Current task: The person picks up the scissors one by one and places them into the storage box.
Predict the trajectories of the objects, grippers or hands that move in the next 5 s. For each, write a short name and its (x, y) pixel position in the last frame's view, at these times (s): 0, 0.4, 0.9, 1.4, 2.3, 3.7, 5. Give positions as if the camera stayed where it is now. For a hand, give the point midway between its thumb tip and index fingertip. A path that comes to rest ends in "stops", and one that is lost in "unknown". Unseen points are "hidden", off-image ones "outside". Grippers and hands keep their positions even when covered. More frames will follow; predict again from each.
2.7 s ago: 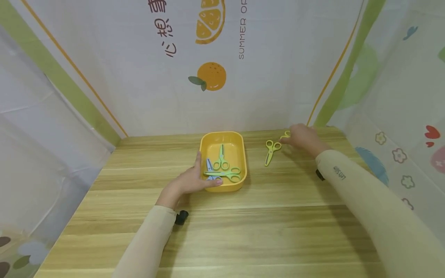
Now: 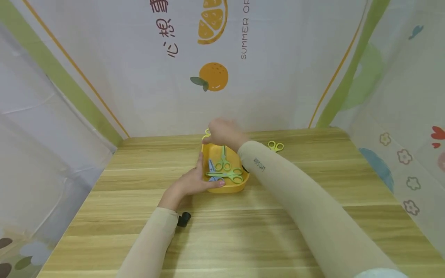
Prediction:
yellow scissors with metal blades: (208, 134) (213, 137) (220, 150) stops
right hand: (205, 142) (209, 145) (213, 145) (222, 134) (255, 127) (283, 156) (271, 168)

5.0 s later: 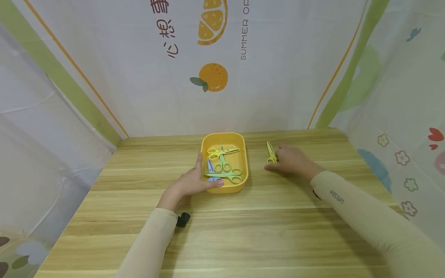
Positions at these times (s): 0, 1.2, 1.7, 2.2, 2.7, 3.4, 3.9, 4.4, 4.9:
yellow plastic scissors: (271, 154) (270, 154) (270, 152) (269, 147) (263, 142) (244, 143) (240, 150) (237, 157) (234, 162)
right hand: (270, 168) (269, 167) (269, 165) (268, 161) (262, 157) (242, 158) (223, 154) (222, 156) (227, 159)

